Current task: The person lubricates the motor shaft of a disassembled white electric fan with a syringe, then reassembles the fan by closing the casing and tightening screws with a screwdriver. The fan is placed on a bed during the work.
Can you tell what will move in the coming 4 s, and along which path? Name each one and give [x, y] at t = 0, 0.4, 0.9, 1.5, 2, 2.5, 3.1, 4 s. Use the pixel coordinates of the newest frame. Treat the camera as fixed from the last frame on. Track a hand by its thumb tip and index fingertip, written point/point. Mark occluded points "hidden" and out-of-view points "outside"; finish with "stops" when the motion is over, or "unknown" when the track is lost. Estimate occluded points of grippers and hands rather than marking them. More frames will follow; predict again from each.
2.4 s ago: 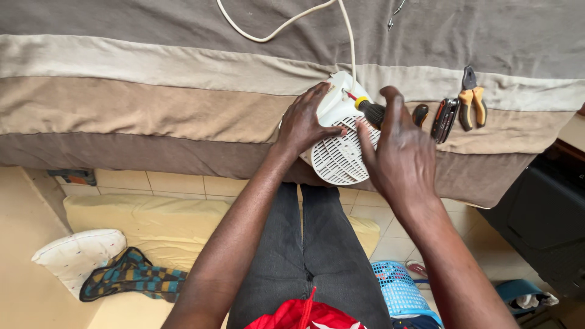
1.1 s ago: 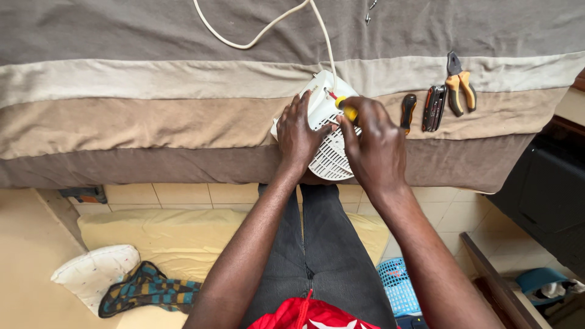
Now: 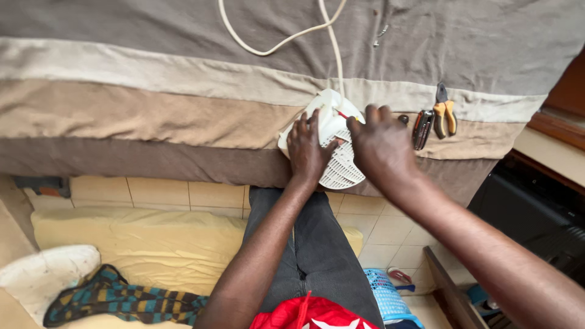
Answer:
white electric fan: [331, 142] [337, 143] [338, 142] [336, 141] [337, 143] [337, 143] [338, 144] [345, 141]
red-shaft screwdriver with yellow and black handle: [347, 118] [357, 121] [360, 118] [357, 116] [359, 117] [355, 117] [354, 115] [364, 118]
left hand: [341, 143]/[315, 107] [344, 143]/[319, 110] [347, 142]/[323, 110] [347, 140]/[322, 109] [347, 139]/[322, 109] [348, 142]/[324, 112] [347, 147]/[311, 115] [350, 142]/[312, 120]
right hand: [356, 132]/[360, 119] [361, 126]/[367, 119] [363, 121]/[371, 117] [366, 122]/[371, 107] [358, 115]/[372, 127] [367, 129]/[376, 128] [368, 125]/[370, 109] [374, 129]/[383, 126]

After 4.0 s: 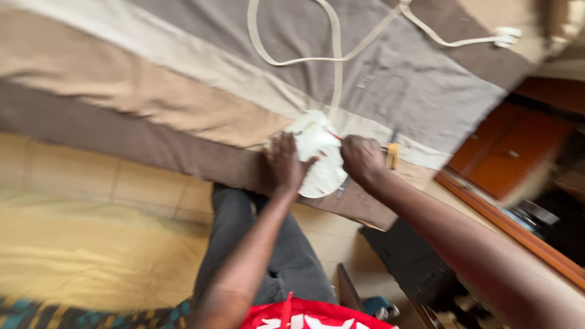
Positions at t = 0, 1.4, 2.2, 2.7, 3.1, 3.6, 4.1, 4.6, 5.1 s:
white electric fan: [315, 155] [321, 157] [321, 155] [327, 158] [325, 159] [338, 165] [326, 142] [299, 113] [312, 112]
red-shaft screwdriver with yellow and black handle: [339, 139] [336, 131] [330, 124] [344, 143] [355, 159] [339, 184] [370, 142] [369, 77] [365, 85]
left hand: [320, 158]/[290, 130] [323, 156]/[296, 130] [319, 153]/[294, 129] [317, 154]/[291, 129] [301, 155]/[283, 123] [306, 143]/[314, 112] [278, 112]/[293, 84] [264, 158]/[259, 142] [300, 160]/[294, 171]
right hand: [346, 150]/[353, 149] [351, 145]/[355, 140] [341, 141]/[343, 139] [332, 126]/[337, 129] [348, 174]/[352, 171] [332, 187]/[327, 189] [362, 145]/[358, 147] [359, 77]/[363, 80] [358, 87]/[357, 85]

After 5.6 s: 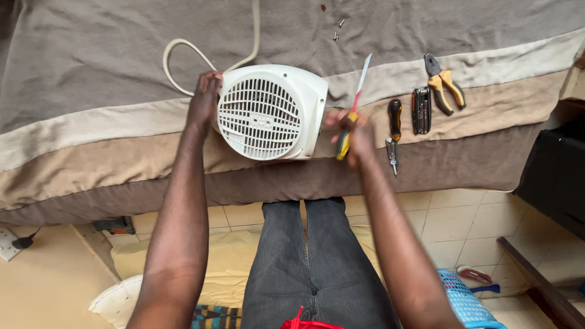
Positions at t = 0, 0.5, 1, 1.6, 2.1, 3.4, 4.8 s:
white electric fan: [271, 111] [315, 152] [306, 138] [306, 138] [306, 138] [317, 150] [327, 158]
red-shaft screwdriver with yellow and black handle: [354, 110] [390, 116] [346, 136] [340, 141] [342, 153] [369, 167] [385, 182]
small metal screw: hidden hidden [320, 142] [320, 149] [274, 132] hidden hidden
left hand: [217, 75]/[218, 76] [273, 169]/[280, 169] [317, 152]/[318, 142] [318, 152]/[320, 145] [271, 134]/[274, 128] [316, 112]/[300, 98] [358, 151]/[327, 115]
right hand: [344, 113]/[341, 112] [370, 123]/[372, 122] [328, 143]/[329, 139] [327, 148]/[324, 147] [340, 168]/[340, 149] [374, 189]/[378, 172] [395, 195]/[398, 186]

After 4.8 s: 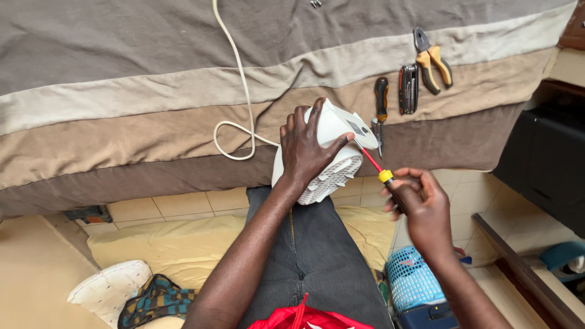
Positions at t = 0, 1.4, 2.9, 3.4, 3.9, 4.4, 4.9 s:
red-shaft screwdriver with yellow and black handle: [381, 171] [384, 162] [369, 166] [367, 166] [383, 160] [385, 144] [387, 162]
left hand: [352, 138]/[320, 99] [349, 135]/[317, 99] [338, 136]/[310, 100] [340, 136]/[312, 99] [349, 135]/[320, 101] [348, 125]/[317, 98] [354, 135]/[326, 104]
right hand: [392, 184]/[394, 175] [402, 189]/[404, 172] [380, 173]/[371, 167] [380, 168]/[371, 179] [382, 164]/[383, 169] [390, 160]/[405, 152] [400, 165]/[397, 170]

